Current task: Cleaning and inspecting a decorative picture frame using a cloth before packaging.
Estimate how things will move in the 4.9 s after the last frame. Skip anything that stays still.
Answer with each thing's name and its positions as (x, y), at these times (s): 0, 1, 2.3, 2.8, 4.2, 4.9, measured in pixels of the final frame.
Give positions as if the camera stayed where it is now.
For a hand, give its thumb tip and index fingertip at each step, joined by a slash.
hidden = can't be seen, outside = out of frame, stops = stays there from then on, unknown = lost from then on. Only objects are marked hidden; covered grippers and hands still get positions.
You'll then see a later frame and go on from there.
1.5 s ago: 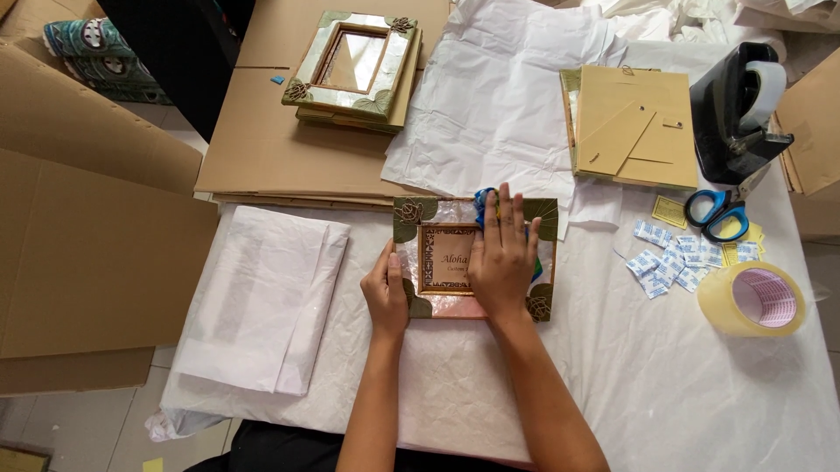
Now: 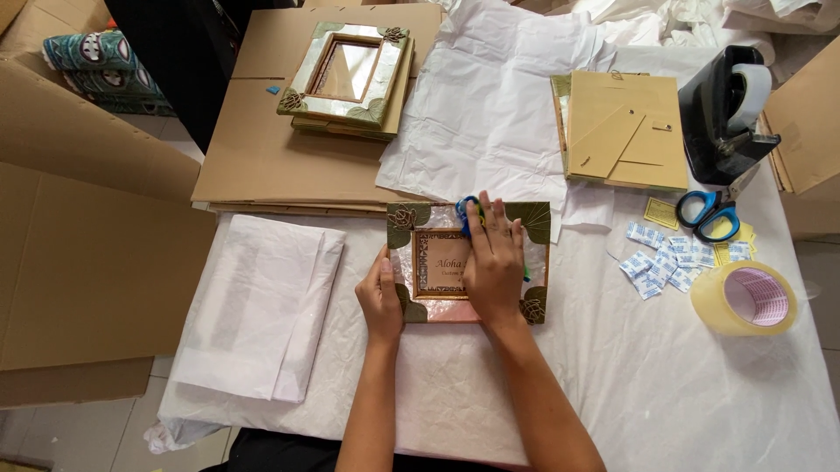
blue and green cleaning cloth: (478, 223) (488, 218) (490, 219) (457, 231) (531, 226) (456, 249)
right hand: (478, 242)/(468, 203) (471, 234)/(482, 197) (488, 233)/(485, 227) (454, 245)/(450, 247) (537, 226)/(542, 198) (460, 247)/(446, 238)

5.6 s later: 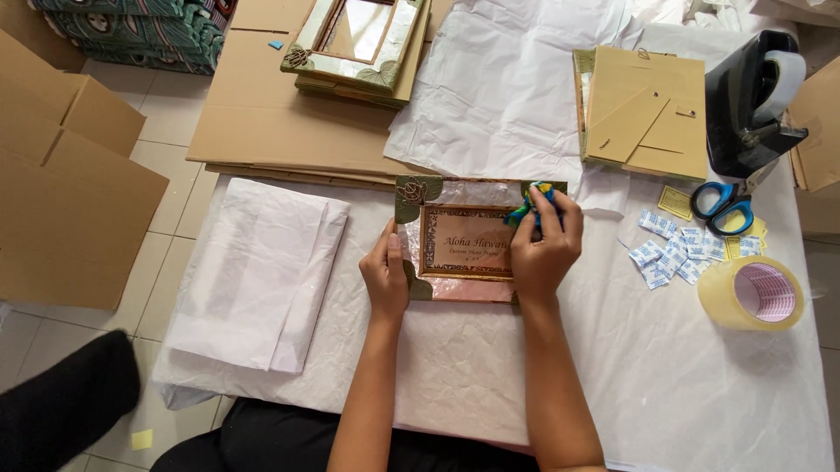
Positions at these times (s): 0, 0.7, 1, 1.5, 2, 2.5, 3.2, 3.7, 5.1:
blue and green cleaning cloth: (533, 206) (474, 215) (495, 211) (503, 192) (472, 205) (531, 200) (508, 203) (511, 199) (530, 241)
right hand: (537, 211)/(533, 188) (476, 224)/(462, 207) (501, 217)/(488, 201) (497, 217)/(491, 188) (464, 220)/(458, 209) (535, 208)/(521, 192) (509, 214)/(497, 199) (514, 209)/(501, 188) (538, 254)/(532, 233)

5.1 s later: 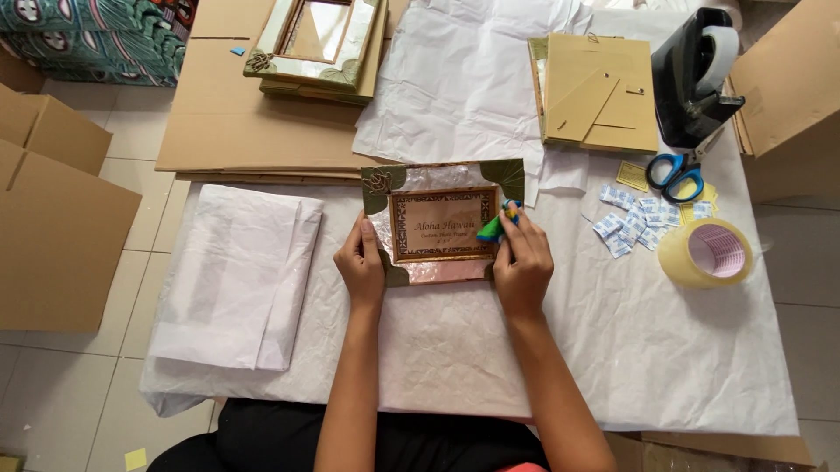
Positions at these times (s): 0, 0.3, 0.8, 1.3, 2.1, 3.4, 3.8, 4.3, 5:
blue and green cleaning cloth: (499, 222) (501, 257) (511, 211) (508, 256) (466, 285) (437, 279) (450, 274) (460, 248) (415, 250)
left hand: (363, 222)/(364, 205) (364, 224)/(364, 209) (365, 225)/(364, 209) (366, 223)/(364, 208) (364, 223)/(364, 206) (440, 268)/(418, 244) (438, 265)/(445, 258) (468, 269)/(484, 253) (412, 266)/(429, 252)
right hand: (508, 233)/(499, 213) (511, 264)/(499, 250) (505, 234)/(499, 206) (498, 281)/(479, 257) (533, 204)/(543, 177) (517, 203)/(508, 190) stops

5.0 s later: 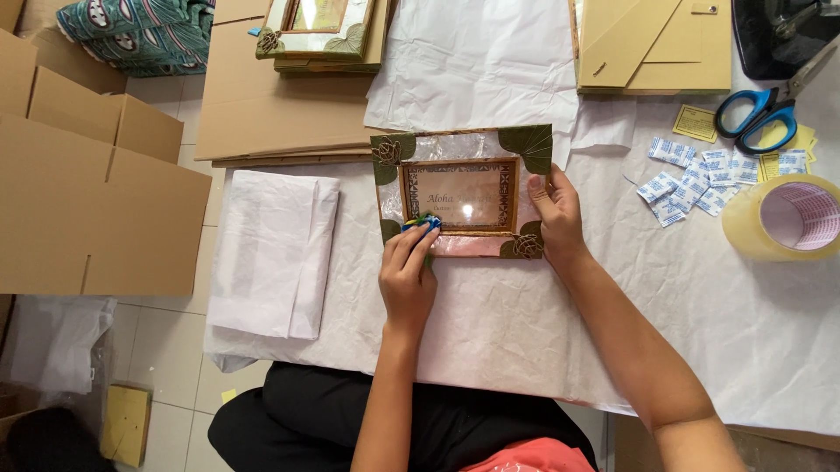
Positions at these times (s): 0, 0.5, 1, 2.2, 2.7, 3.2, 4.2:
blue and green cleaning cloth: (424, 227) (497, 222) (462, 228) (431, 220) (466, 208) (472, 212) (489, 205)
left hand: (421, 244)/(438, 229) (503, 237)/(519, 223) (463, 243)/(479, 228) (427, 236)/(444, 221) (460, 226)/(476, 208) (493, 229)/(494, 192) (525, 231)/(520, 190)

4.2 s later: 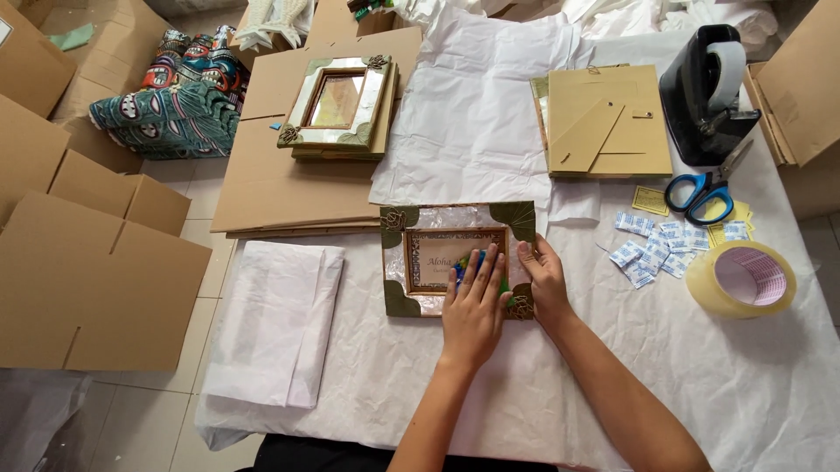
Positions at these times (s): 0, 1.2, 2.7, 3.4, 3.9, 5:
blue and green cleaning cloth: (479, 269) (407, 265) (475, 265) (456, 239) (499, 235) (510, 242)
left hand: (512, 292)/(505, 255) (418, 283)/(394, 254) (488, 288)/(480, 254) (472, 249)/(451, 216) (517, 255)/(511, 220) (514, 256)/(516, 222)
right hand: (519, 239)/(513, 223) (518, 239)/(514, 221) (517, 239)/(512, 221) (519, 237)/(512, 222) (531, 238)/(518, 227) (537, 235)/(509, 234)

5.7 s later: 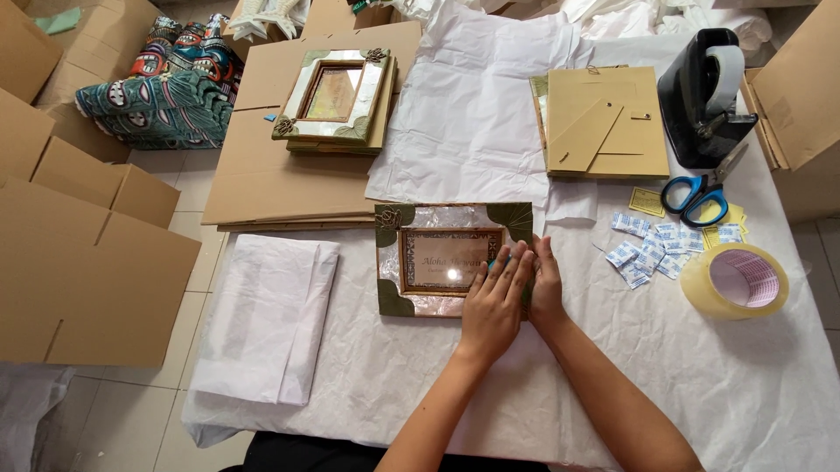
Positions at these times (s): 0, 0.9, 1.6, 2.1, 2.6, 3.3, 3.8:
blue and green cleaning cloth: (496, 266) (457, 308) (388, 310) (382, 288) (379, 305) (380, 279) (371, 243)
left hand: (518, 287)/(532, 254) (457, 338)/(483, 304) (388, 320)/(392, 302) (382, 298)/(379, 278) (378, 316)/(376, 294) (378, 292)/(372, 271) (367, 257)/(361, 235)
right hand: (547, 233)/(514, 231) (545, 236)/(511, 229) (543, 236)/(512, 228) (530, 236)/(509, 217) (531, 236)/(510, 219) stops

